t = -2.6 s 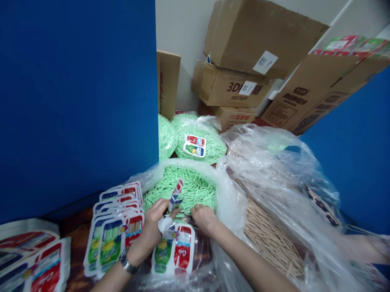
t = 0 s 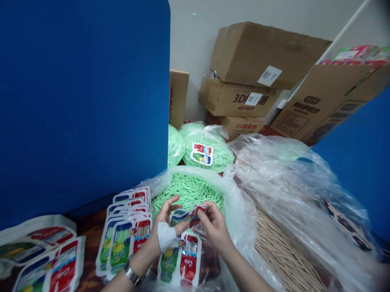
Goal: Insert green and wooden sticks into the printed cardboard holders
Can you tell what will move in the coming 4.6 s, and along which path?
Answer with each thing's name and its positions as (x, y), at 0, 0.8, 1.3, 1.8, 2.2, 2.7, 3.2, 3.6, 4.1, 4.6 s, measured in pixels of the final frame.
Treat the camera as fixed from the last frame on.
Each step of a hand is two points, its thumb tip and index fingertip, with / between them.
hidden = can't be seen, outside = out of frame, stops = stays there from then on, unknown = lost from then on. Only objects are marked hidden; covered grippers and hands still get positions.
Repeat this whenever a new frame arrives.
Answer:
printed cola and lime pouch with sticks: (186, 217) (127, 248) (126, 230) (132, 243) (127, 274) hidden hidden hidden hidden hidden
stack of filled printed pouches: (126, 229) (127, 224) (124, 218) (125, 223) (115, 251) (122, 257) (130, 255) (128, 255) (91, 280) (102, 278)
left hand: (186, 221)/(181, 205) (121, 240)/(112, 225) (118, 240)/(96, 224) (121, 234)/(99, 221) (101, 262)/(82, 234) (89, 278)/(120, 236) unknown
right hand: (200, 211)/(201, 211) (144, 242)/(147, 212) (137, 220)/(142, 195) (125, 214)/(141, 186) (129, 247)/(132, 212) (138, 266)/(154, 216) (152, 253)/(162, 223) (144, 258)/(154, 219) outside/(138, 206) (123, 285)/(141, 221)

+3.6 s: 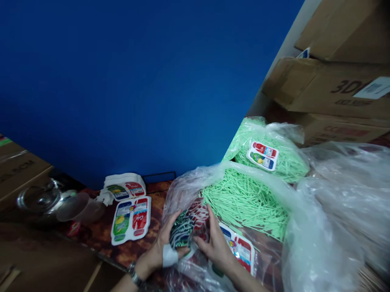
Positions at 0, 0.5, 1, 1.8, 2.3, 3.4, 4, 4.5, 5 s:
stack of filled printed pouches: (190, 225) (176, 234) (183, 239) (179, 239) (179, 239) (184, 233) (183, 231) stops
left hand: (183, 249)/(179, 211) (169, 255)/(172, 215) (176, 255)/(175, 211) (174, 261)/(167, 215) unknown
right hand: (199, 234)/(209, 204) (190, 254)/(205, 187) (196, 250)/(214, 202) (193, 255)/(204, 211) (194, 251)/(206, 213) (201, 244)/(195, 229) (199, 246)/(192, 227) (208, 251)/(200, 244) (213, 250)/(198, 241)

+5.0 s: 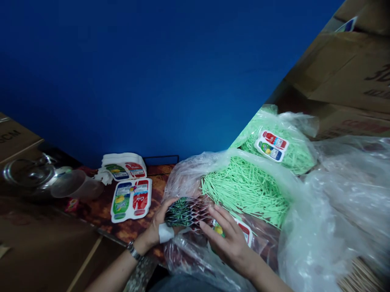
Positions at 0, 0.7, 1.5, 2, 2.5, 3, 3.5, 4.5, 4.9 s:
thin wooden stick: hidden hidden hidden hidden hidden (205, 186) (160, 178) (96, 204) (96, 204)
right hand: (216, 233)/(202, 225) (204, 233)/(199, 223) (209, 226)/(202, 226) (198, 227)/(195, 224) (201, 229)/(196, 224) (224, 181)/(221, 190) (163, 169)/(164, 174) (192, 216)/(180, 210) (189, 221)/(180, 212)

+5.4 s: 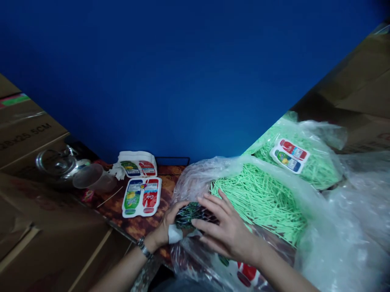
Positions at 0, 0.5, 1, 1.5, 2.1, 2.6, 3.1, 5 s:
stack of filled printed pouches: (196, 216) (194, 216) (194, 217) (199, 218) (192, 224) (192, 221) (193, 221) hidden
left hand: (189, 229)/(189, 204) (188, 228)/(189, 205) (189, 230)/(189, 205) (189, 229)/(189, 204) (178, 227)/(180, 201) (180, 225)/(181, 203) (180, 227)/(182, 205) unknown
right hand: (203, 233)/(192, 220) (203, 237)/(191, 223) (201, 235)/(194, 221) (214, 247)/(229, 200) (201, 238)/(218, 201) (223, 236)/(217, 226) (220, 234)/(215, 223) unknown

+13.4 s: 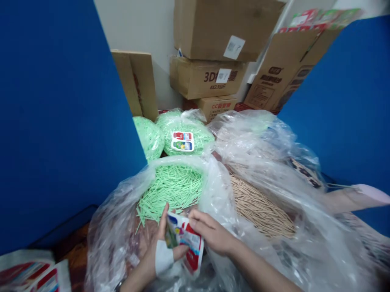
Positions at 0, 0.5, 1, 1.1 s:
empty printed cola and lime pouch: (185, 241) (203, 227) (219, 231) (219, 230)
left hand: (184, 244)/(173, 210) (206, 231)/(197, 239) (219, 236)/(209, 207) (218, 236)/(213, 226)
right hand: (186, 221)/(192, 230) (213, 220)/(216, 222) (227, 214)/(222, 216) (227, 215)/(221, 216)

